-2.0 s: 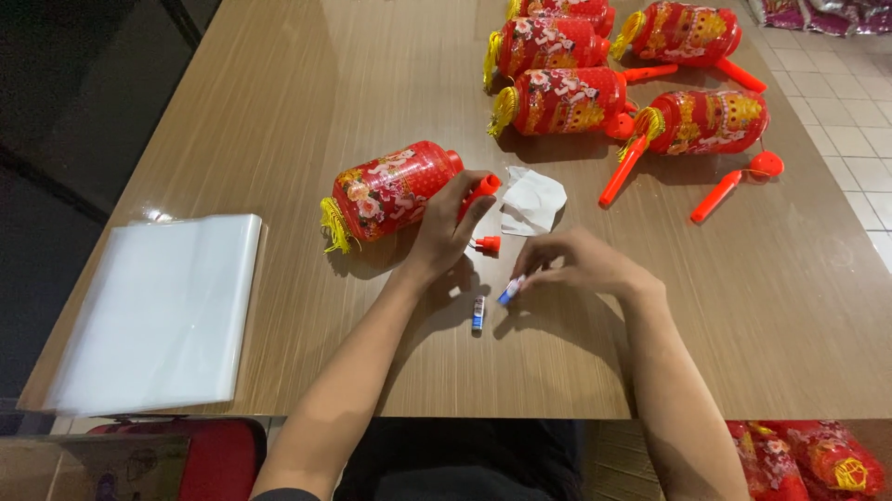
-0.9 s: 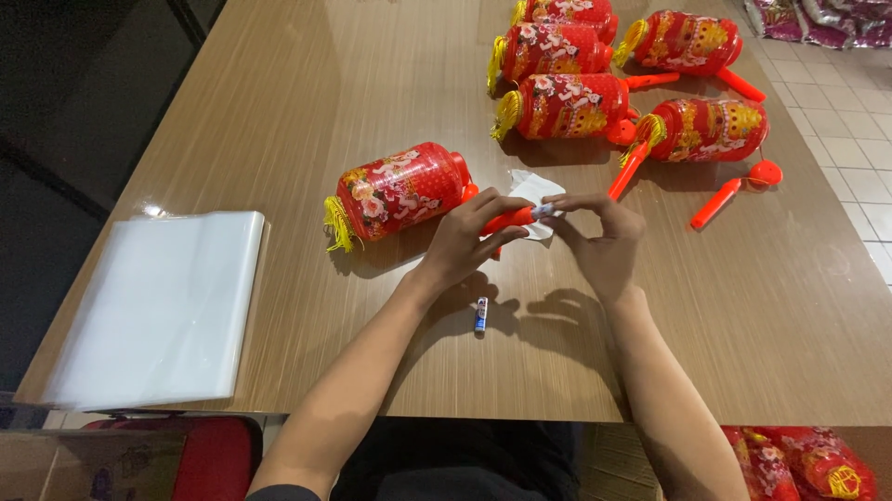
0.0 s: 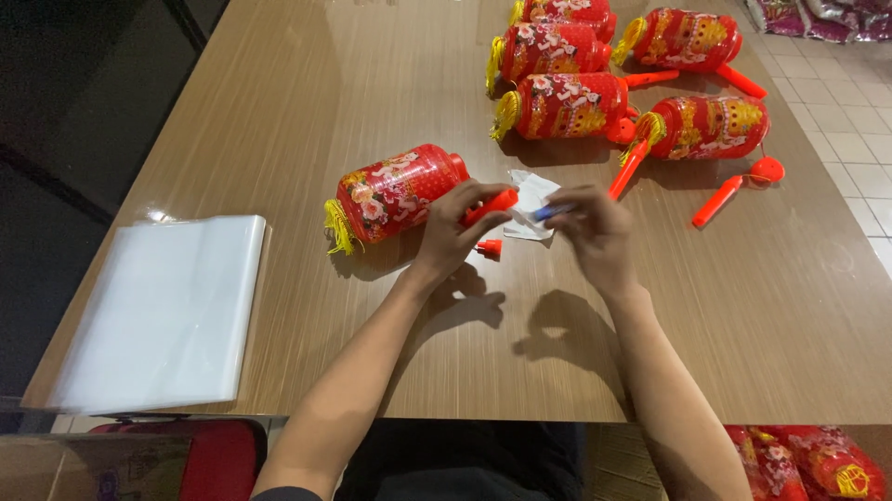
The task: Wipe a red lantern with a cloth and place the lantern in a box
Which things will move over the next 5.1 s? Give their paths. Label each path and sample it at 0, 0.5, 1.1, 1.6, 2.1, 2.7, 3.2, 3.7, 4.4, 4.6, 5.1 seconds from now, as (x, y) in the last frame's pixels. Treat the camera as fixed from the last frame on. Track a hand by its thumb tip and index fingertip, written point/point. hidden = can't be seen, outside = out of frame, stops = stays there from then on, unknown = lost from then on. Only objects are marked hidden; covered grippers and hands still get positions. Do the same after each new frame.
red plastic handle tube: (492, 206) (502, 218) (512, 224) (544, 212) (541, 217) (542, 216) (535, 219) (527, 223) (531, 222) (531, 227) (526, 229)
small red handle cap: (489, 249) (489, 249) (489, 249) (484, 230) (499, 200) (507, 208) (501, 213) (496, 217) stops
left hand: (513, 213)/(513, 186) (525, 231)/(526, 201) (522, 227)/(518, 187) (485, 238)/(488, 224) (504, 205)/(509, 189) (504, 209)/(511, 192) (503, 220)/(506, 198) (508, 226)/(510, 208) (509, 224)/(510, 206) (509, 226)/(510, 209) (512, 232)/(512, 214)
right hand: (543, 223)/(545, 201) (535, 218)/(544, 200) (510, 238)/(530, 209) (540, 223)/(554, 194) (539, 226)/(543, 201) (538, 229)/(538, 205) (531, 229)/(529, 211) (526, 223)/(528, 214) (519, 228)/(528, 214) (521, 235)/(531, 219) (521, 228)/(520, 226)

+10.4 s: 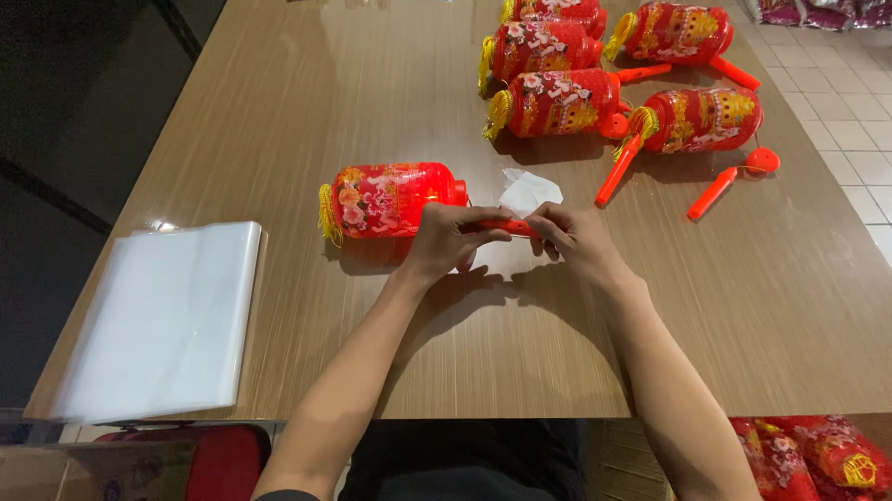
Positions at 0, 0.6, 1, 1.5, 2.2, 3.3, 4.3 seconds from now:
red plastic handle tube: (525, 228) (525, 229) (535, 218) (527, 230) (538, 225) (542, 214) (523, 284)
small red handle cap: (492, 224) (493, 225) (500, 216) (504, 227) (505, 219) (502, 201) (498, 243)
left hand: (508, 238)/(508, 217) (508, 237)/(507, 215) (505, 228)/(512, 205) (511, 236)/(517, 217) (507, 230)/(511, 208) (526, 221)/(505, 233) (499, 243)/(518, 243)
right hand: (529, 214)/(525, 232) (526, 219)/(524, 245) (524, 225)/(528, 207) (529, 221)/(537, 251) (533, 225)/(534, 234) (538, 216)/(539, 213) (522, 273)/(511, 283)

